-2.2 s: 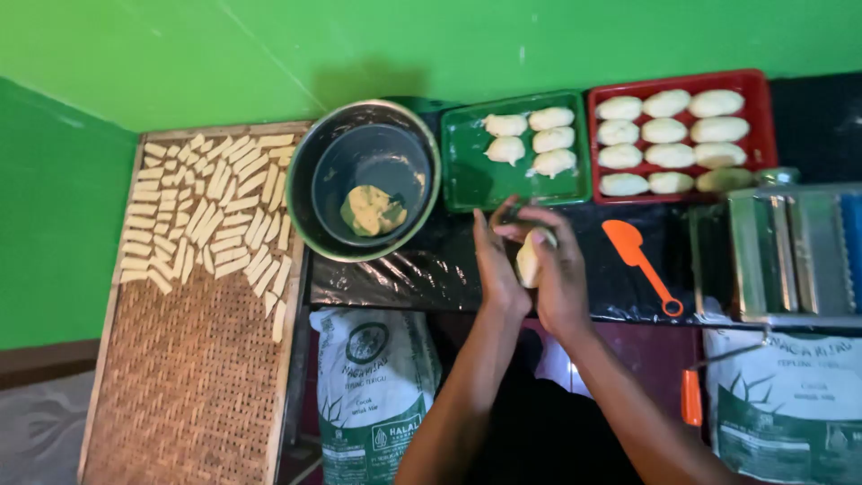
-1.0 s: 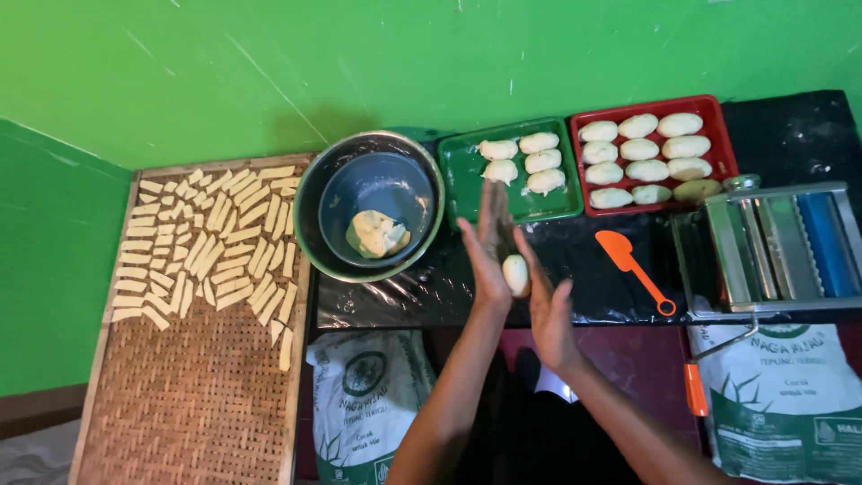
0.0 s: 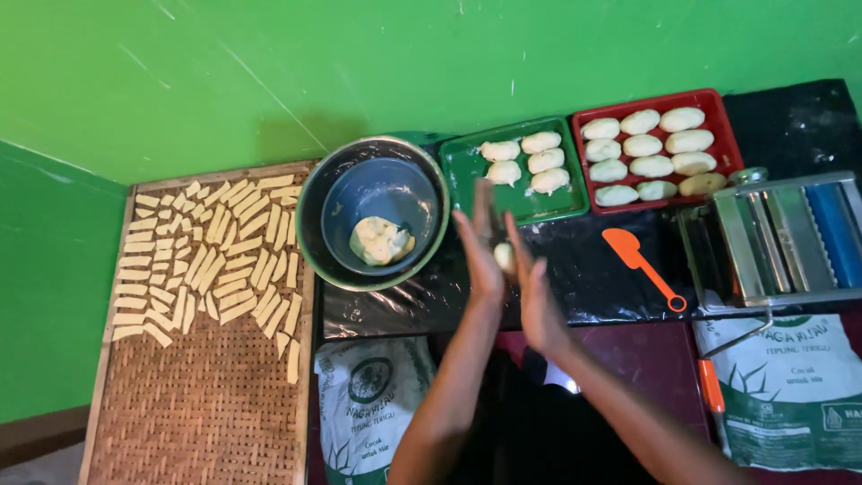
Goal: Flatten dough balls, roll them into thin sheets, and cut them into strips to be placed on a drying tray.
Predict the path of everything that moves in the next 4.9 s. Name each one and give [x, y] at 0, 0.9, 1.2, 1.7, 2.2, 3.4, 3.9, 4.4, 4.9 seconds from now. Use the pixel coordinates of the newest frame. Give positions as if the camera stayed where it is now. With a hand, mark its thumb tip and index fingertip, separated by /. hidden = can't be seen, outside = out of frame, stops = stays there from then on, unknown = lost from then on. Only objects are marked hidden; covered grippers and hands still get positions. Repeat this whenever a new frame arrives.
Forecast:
pale dough piece: [505, 259] [512, 271] [550, 271] [572, 281] [720, 263] [785, 249] [780, 245] [773, 239] [766, 240]
metal crank with orange grip: [707, 368] [707, 368] [707, 368] [701, 375] [697, 380] [706, 392] [786, 400] [846, 394] outside
left hand: [454, 210]/[478, 176] [465, 222]/[503, 197] [502, 255]/[548, 250] [584, 288]/[560, 272] [743, 281]/[711, 248] [773, 263]/[810, 234] [767, 261]/[806, 228] [750, 263]/[789, 216] [748, 252]/[709, 212]
right hand: [540, 255]/[505, 217] [530, 282]/[522, 239] [593, 214]/[592, 181] [655, 287]/[644, 277] [677, 386]/[688, 382] [680, 403]/[677, 412] [735, 394]/[730, 404] [788, 389]/[780, 406] [839, 386]/[829, 389]

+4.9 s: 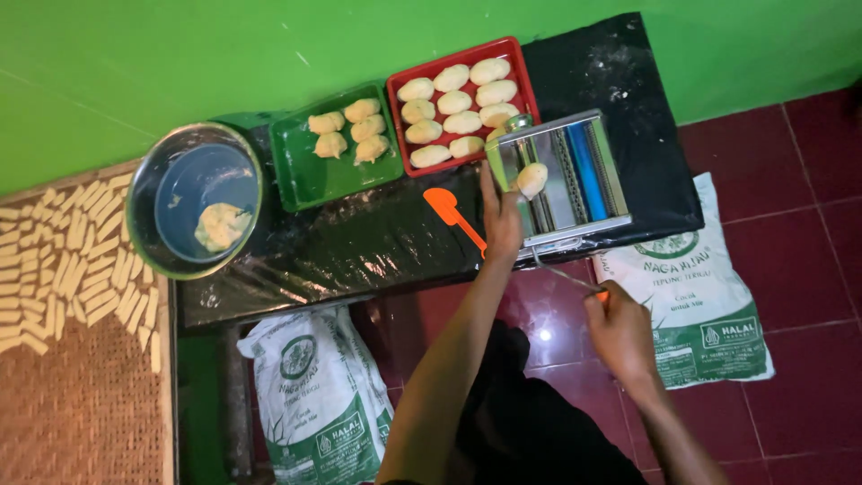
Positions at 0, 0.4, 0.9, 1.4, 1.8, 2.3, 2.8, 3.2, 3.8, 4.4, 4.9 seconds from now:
metal crank with orange grip: [602, 292] [587, 280] [506, 296] [483, 308] [504, 309] [534, 308] [580, 294] [615, 282] [552, 294] [534, 303] [512, 315]
left hand: [513, 192]/[484, 160] [516, 176]/[500, 166] [510, 175]/[505, 176] [512, 175]/[514, 179] [506, 175]/[514, 187] [506, 175]/[512, 187] [507, 175]/[511, 186] [518, 177]/[513, 189] [526, 178]/[527, 195] [528, 178]/[526, 196] [521, 182]/[524, 194]
right hand: [585, 303]/[587, 307] [577, 288]/[585, 286] [501, 303]/[502, 312] [473, 312]/[464, 318] [492, 311]/[490, 329] [526, 312]/[525, 326] [571, 297]/[574, 309] [605, 288]/[609, 288] [542, 299]/[542, 303] [490, 306]/[477, 306] [505, 317]/[497, 321]

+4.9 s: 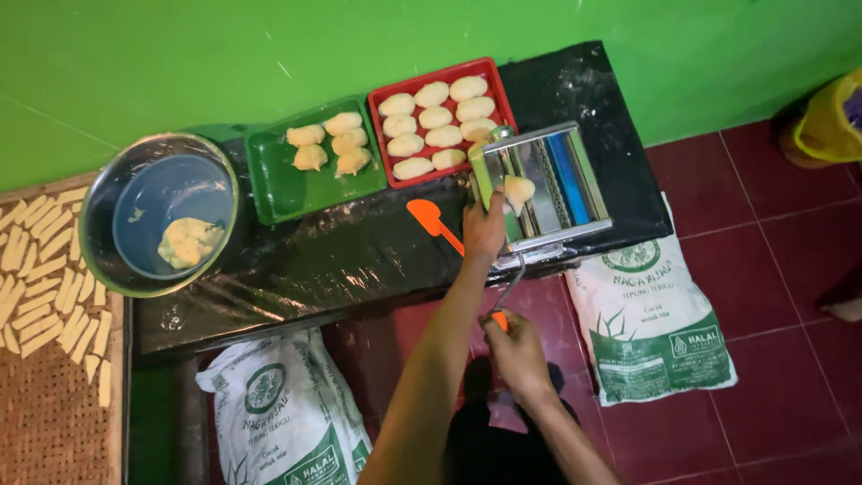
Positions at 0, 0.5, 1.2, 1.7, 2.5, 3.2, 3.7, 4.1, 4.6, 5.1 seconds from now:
metal crank with orange grip: [498, 319] [528, 316] [576, 298] [581, 288] [483, 317] [516, 318] [572, 309] [599, 293] [536, 302] [480, 325]
left hand: [498, 191]/[499, 203] [493, 193]/[489, 197] [495, 185]/[484, 187] [496, 187]/[488, 193] stops
right hand: [489, 324]/[480, 329] [519, 321]/[522, 321] [565, 305]/[564, 308] [573, 289]/[580, 294] [474, 322]/[471, 324] [503, 323]/[497, 328] [563, 317]/[555, 319] [586, 294]/[592, 301] [528, 305]/[533, 311] [469, 332]/[462, 341]

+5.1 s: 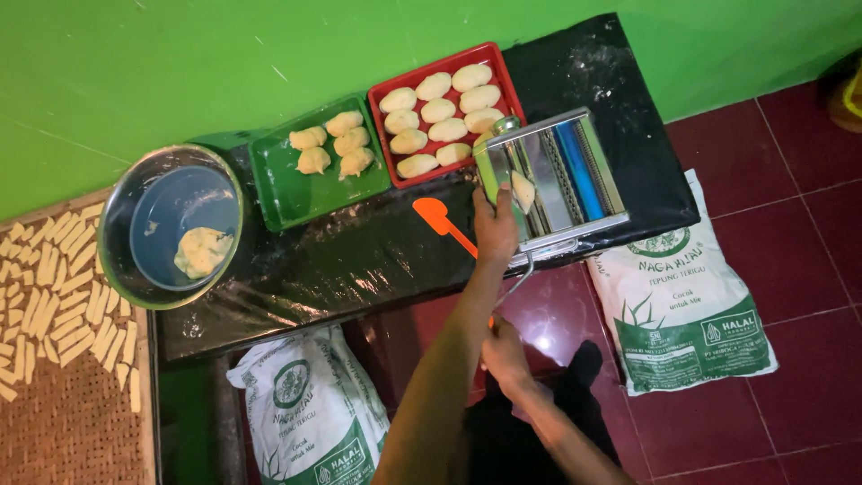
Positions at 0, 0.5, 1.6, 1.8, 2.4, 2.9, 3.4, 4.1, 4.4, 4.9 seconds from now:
metal crank with orange grip: [492, 321] [518, 326] [608, 291] [565, 299] [493, 326] [523, 332] [593, 318] [573, 298] [511, 310] [477, 324]
left hand: [506, 183]/[497, 185] [507, 191]/[501, 189] [513, 190]/[504, 193] [513, 189]/[505, 192] [506, 195]/[503, 196] [512, 195]/[507, 198] [516, 195]/[509, 196] [509, 193]/[501, 196] [498, 190]/[501, 197] [468, 186]/[499, 178]
right hand: [481, 328]/[474, 336] [509, 335]/[506, 345] [592, 295]/[601, 301] [557, 303]/[564, 308] [481, 330]/[475, 339] [507, 338]/[502, 346] [586, 325]/[581, 326] [558, 300]/[565, 313] [504, 317]/[507, 327] [473, 341]/[469, 345]

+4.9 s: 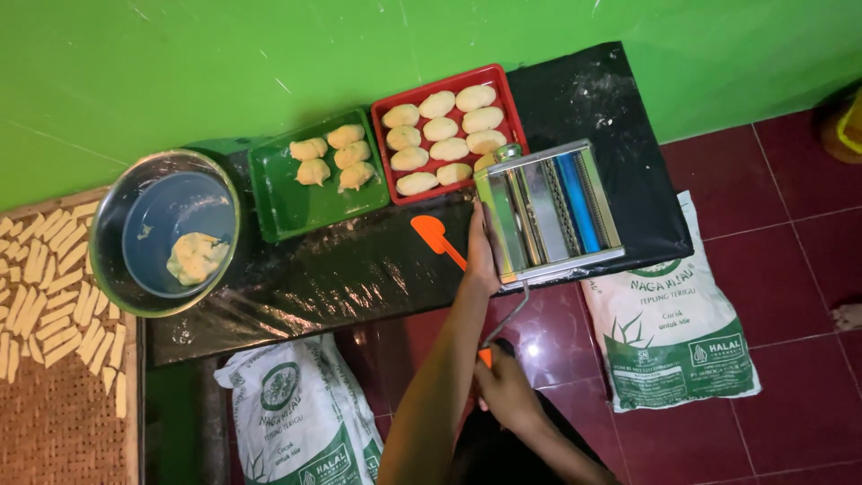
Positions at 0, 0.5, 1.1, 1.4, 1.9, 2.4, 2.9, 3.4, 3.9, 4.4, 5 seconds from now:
pale dough piece: hidden hidden [458, 238] [448, 242] [353, 261] [295, 280] [333, 276] [312, 279] [287, 295] [291, 294] [346, 283]
metal crank with orange grip: [485, 354] [532, 358] [538, 358] [550, 356] [535, 344] [522, 342] [506, 350] [500, 334] [491, 338] stops
left hand: [477, 205]/[507, 197] [464, 213]/[508, 218] [441, 236]/[442, 225] [426, 235]/[429, 222] [337, 251]/[348, 229] [283, 274]/[290, 256] [298, 264]/[305, 249] [295, 265]/[302, 250] [271, 285]/[283, 264] [198, 298]/[209, 280] [278, 301]/[280, 290]
right hand: [476, 364]/[471, 368] [520, 365]/[517, 376] [527, 368]/[519, 374] [536, 357]/[535, 379] [520, 346]/[516, 361] [513, 329]/[509, 350] [491, 349]/[497, 361] [489, 335]/[502, 338] [402, 278]/[385, 293] [372, 280]/[370, 283] [408, 267]/[412, 261]

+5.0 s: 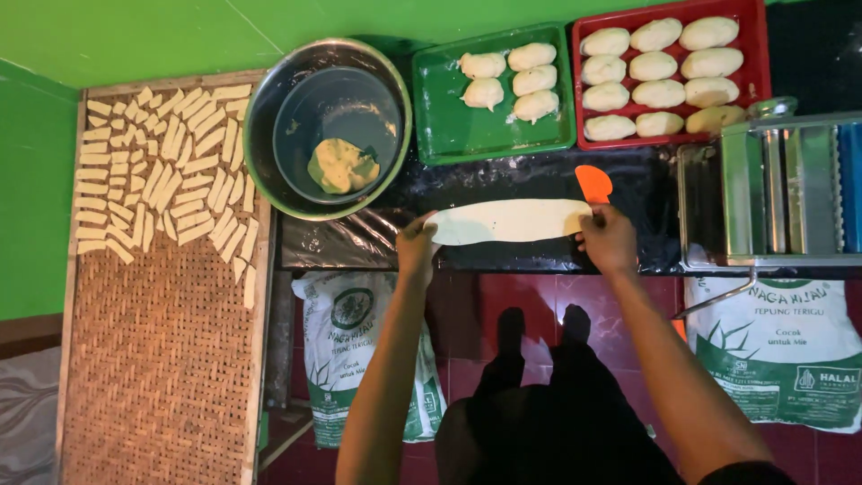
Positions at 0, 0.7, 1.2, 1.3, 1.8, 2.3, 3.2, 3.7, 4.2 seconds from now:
left hand: [436, 223]/[436, 211] [461, 241]/[444, 206] [520, 261]/[495, 224] [525, 260]/[496, 221] [562, 266]/[548, 225] [565, 266]/[558, 219] [458, 240]/[434, 223] [438, 235]/[435, 226] [460, 240]/[455, 221]
right hand: [579, 221]/[582, 215] [589, 223]/[590, 215] [603, 226]/[603, 214] [603, 226]/[604, 214] [573, 227]/[574, 215] [569, 239]/[563, 200] [556, 252]/[557, 212] [542, 256]/[550, 212] [542, 255]/[549, 211]

